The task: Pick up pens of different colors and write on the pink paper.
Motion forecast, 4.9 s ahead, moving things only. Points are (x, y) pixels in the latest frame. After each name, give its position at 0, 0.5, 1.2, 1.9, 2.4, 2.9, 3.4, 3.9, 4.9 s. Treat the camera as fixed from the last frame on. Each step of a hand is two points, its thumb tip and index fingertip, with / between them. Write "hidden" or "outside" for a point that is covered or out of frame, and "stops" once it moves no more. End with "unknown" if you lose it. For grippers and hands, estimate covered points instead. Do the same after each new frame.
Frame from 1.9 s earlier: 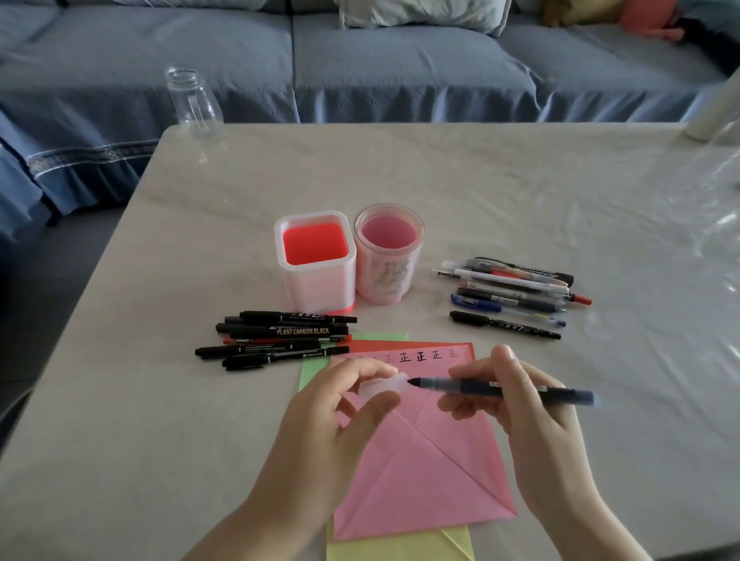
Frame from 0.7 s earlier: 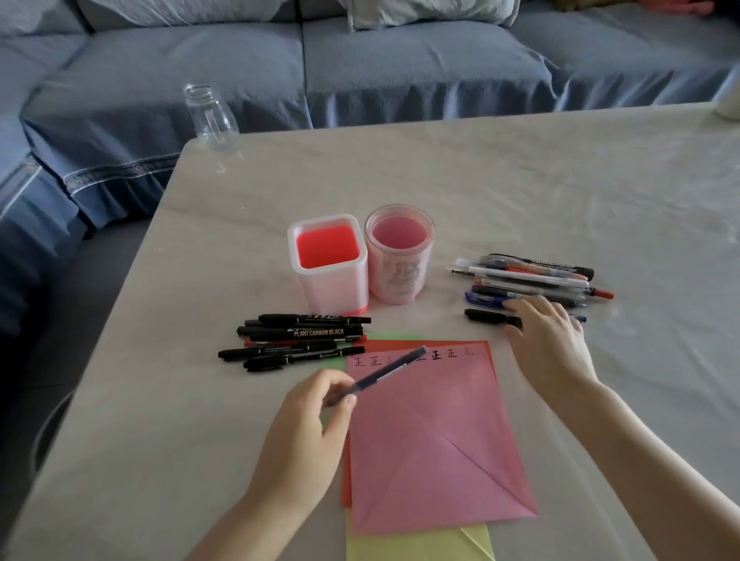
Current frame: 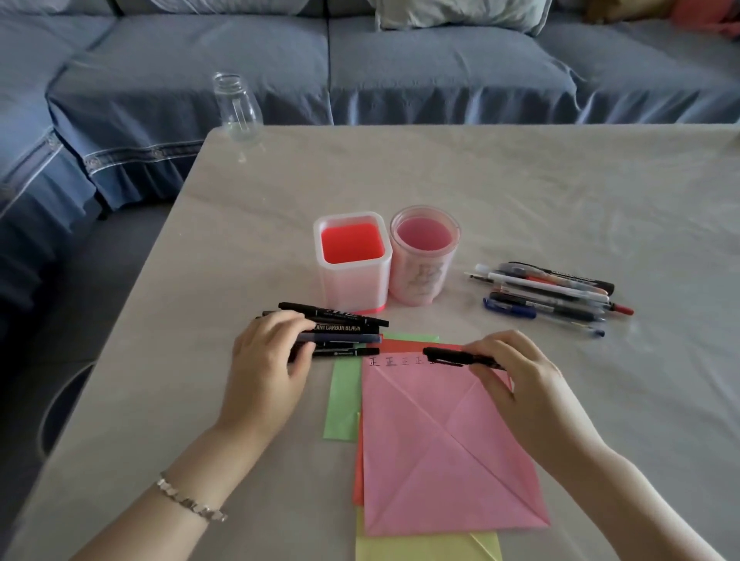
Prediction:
black twin-tip marker: (482, 360) (453, 370) (502, 391) (525, 388) (450, 360) (435, 364) stops
black marker cap: (444, 355) (425, 378) (419, 420) (284, 374) stops
left hand: (308, 342)/(313, 324) (420, 392)/(435, 372) (468, 414)/(470, 411) (378, 437)/(381, 405) (386, 460)/(383, 415) (384, 465)/(377, 417) (385, 462)/(378, 416) stops
right hand: (470, 365)/(458, 349) (449, 369)/(440, 351) (448, 359)/(477, 405) (483, 354)/(459, 364) (401, 329)/(407, 366) (398, 344)/(408, 376) (395, 342)/(405, 377) (399, 341)/(407, 376) (396, 347)/(407, 378)

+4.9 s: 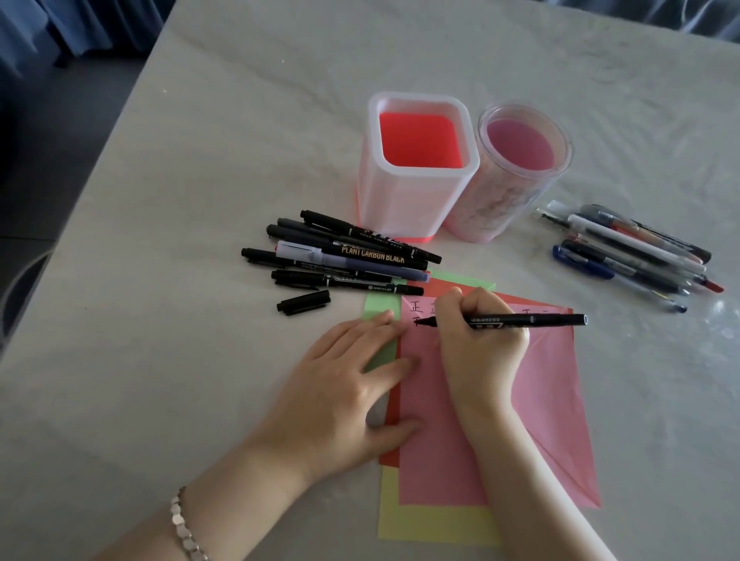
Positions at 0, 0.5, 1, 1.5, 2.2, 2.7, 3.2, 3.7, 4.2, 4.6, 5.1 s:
black twin-tip marker: (502, 320) (498, 321) (541, 330) (589, 357) (707, 395) (618, 377) (509, 314) (370, 255) (363, 232) stops
black marker cap: (303, 302) (303, 302) (303, 302) (309, 313) (519, 370) (549, 384) (486, 323) (334, 259) hidden hidden hidden
white gel pen: (636, 245) (636, 245) (636, 245) (636, 245) (636, 245) (636, 245) (636, 245) (641, 249) (594, 309) (590, 350) (596, 356)
white pen cap: (583, 224) (583, 224) (583, 224) (583, 224) (583, 224) (583, 224) (583, 224) (556, 269) (512, 343) (438, 328) (363, 312)
left hand: (421, 420)/(411, 367) (420, 421)/(412, 366) (415, 399)/(406, 358) (312, 320)/(303, 304) (545, 383)/(571, 368) (615, 401)/(609, 417) (498, 311)/(504, 308) (343, 259)/(346, 252) (427, 269)/(424, 238) (518, 369)/(517, 383) (428, 344)/(420, 350)
right hand: (450, 292)/(460, 333) (447, 295)/(457, 334) (482, 288)/(479, 330) (535, 315)/(536, 352) outside/(699, 403) (630, 324)/(658, 405) (588, 302)/(595, 291) (602, 250)/(596, 242) (586, 288)/(597, 297) (512, 297)/(508, 362) (560, 308)/(546, 357)

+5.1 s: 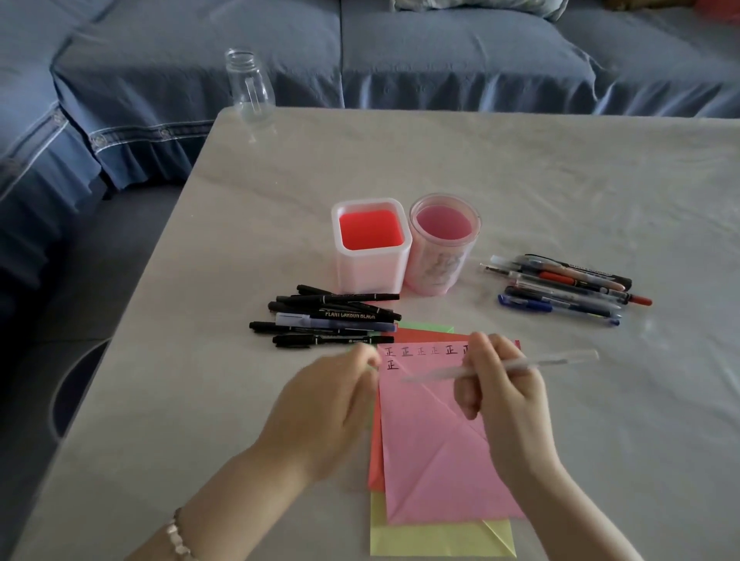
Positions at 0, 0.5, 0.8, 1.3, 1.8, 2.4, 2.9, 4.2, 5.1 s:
white gel pen: (503, 365) (521, 373) (510, 358) (482, 350) (481, 350) (503, 360) (475, 369) (521, 399) (491, 381)
white pen cap: (342, 358) (297, 356) (297, 356) (297, 356) (297, 356) (297, 356) (297, 356) (307, 366) (371, 385)
left hand: (381, 371)/(384, 380) (394, 408)/(406, 383) (401, 415)/(409, 390) (403, 414)/(411, 397) (406, 414)/(411, 392) (406, 414)/(409, 396) (407, 414)/(409, 398) (306, 373)/(301, 365) (394, 404)/(387, 372)
right hand: (472, 333)/(468, 371) (478, 339)/(455, 349) (453, 321)/(444, 337) (430, 333)/(442, 365) (429, 333)/(437, 364) (434, 327)/(437, 354) (421, 368)/(411, 370) (457, 388)/(453, 386) (481, 344)/(429, 376)

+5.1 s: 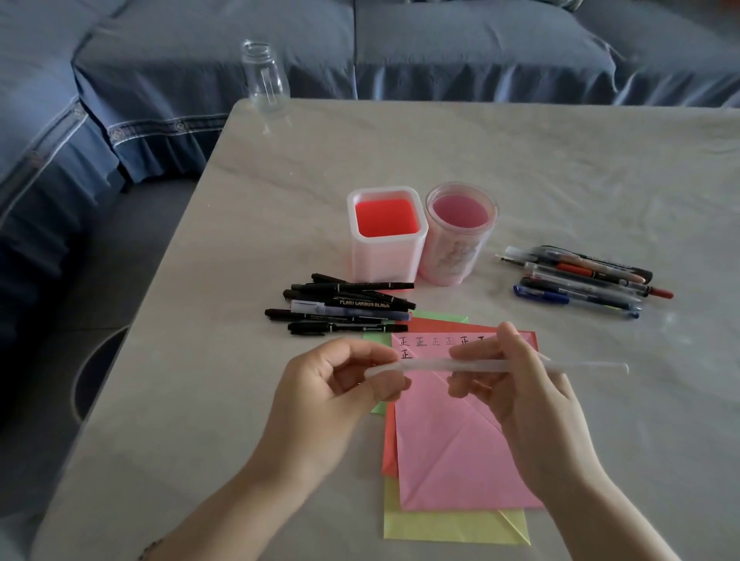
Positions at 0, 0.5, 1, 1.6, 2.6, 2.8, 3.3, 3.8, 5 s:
white gel pen: (509, 367) (520, 370) (335, 308) (32, 331) hidden hidden hidden hidden hidden
white pen cap: (387, 369) (426, 371) (248, 318) (3, 320) hidden hidden hidden hidden hidden
clear pen with blue grip: (576, 302) (576, 302) (576, 302) (576, 302) (576, 302) (574, 303) (571, 321) (505, 368) (530, 357)
clear and blue pen cap: (530, 293) (530, 293) (530, 293) (530, 293) (530, 293) (530, 296) (528, 310) (443, 364) (301, 350)
left hand: (410, 387)/(403, 356) (449, 368)/(454, 363) (254, 310)/(251, 302) (11, 319)/(6, 311) (446, 404)/(433, 363) (443, 401)/(426, 361) (443, 399)/(426, 363) (458, 361)/(449, 348) (368, 370)/(377, 342)
right hand: (499, 330)/(446, 361) (485, 325)/(476, 370) (304, 306)/(306, 331) (215, 359)/(196, 365) (553, 319)/(536, 307) (572, 311)/(560, 294) (565, 318)/(564, 314) (503, 388)/(487, 349) (472, 325)/(461, 338)

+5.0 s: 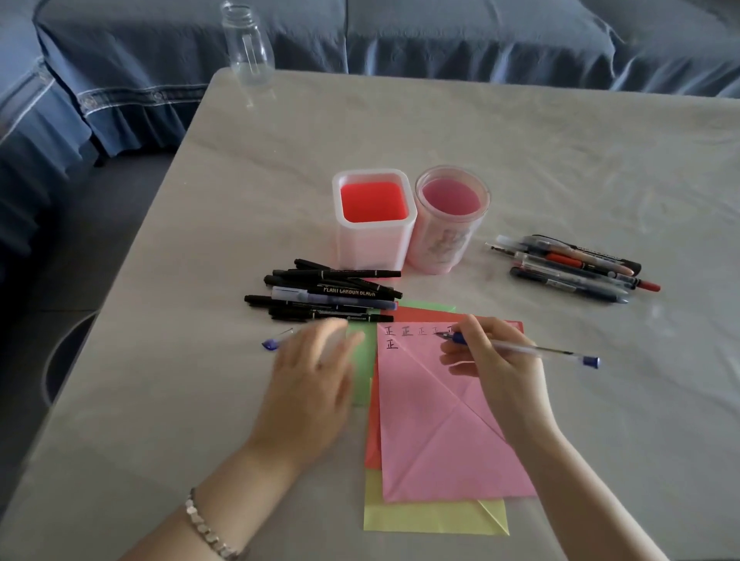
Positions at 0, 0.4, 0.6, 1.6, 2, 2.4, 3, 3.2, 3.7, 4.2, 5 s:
clear pen with blue grip: (518, 349) (490, 319) (478, 324) (473, 325) (475, 325) (474, 324) (489, 335) (485, 336) (479, 335) (477, 335) (484, 337)
left hand: (352, 360)/(362, 331) (397, 399)/(407, 373) stops
right hand: (461, 315)/(449, 329) (440, 301)/(451, 339) (432, 313)/(446, 340) (427, 317)/(436, 343) (429, 318)/(436, 342) (429, 320)/(439, 344) (421, 307)/(435, 328) (426, 311)/(440, 341) (426, 324)/(436, 346) (426, 327)/(438, 347) (432, 333)/(446, 351)

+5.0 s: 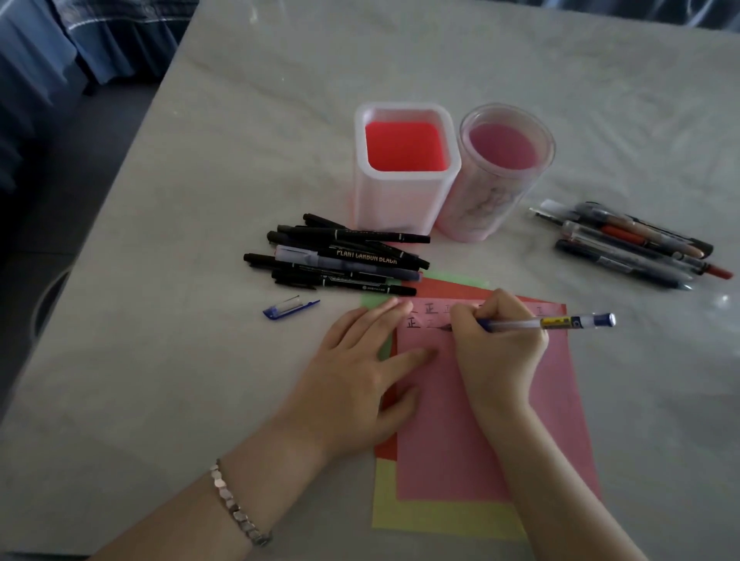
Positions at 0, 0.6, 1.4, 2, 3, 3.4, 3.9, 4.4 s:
clear pen with blue grip: (527, 324) (575, 336) (604, 356) (583, 360) (311, 298) stops
clear and blue pen cap: (288, 308) (327, 320) (407, 344) (458, 365) (255, 304) stops
dark retractable pen: (623, 265) (623, 265) (623, 265) (623, 265) (615, 278) (646, 321) (615, 387) (632, 359)
left hand: (417, 382)/(429, 349) (341, 326)/(346, 297) (396, 347)/(404, 343) (483, 358)/(511, 375) (287, 323)/(293, 296) (436, 364)/(427, 310) (434, 365)/(418, 311) (433, 364)/(417, 311)
right hand: (461, 313)/(478, 335) (490, 296)/(504, 335) (588, 295)/(550, 345) (554, 304)/(538, 366) (587, 269)/(592, 258) (619, 265)/(620, 253) (592, 291)/(619, 348) (618, 300)/(627, 309)

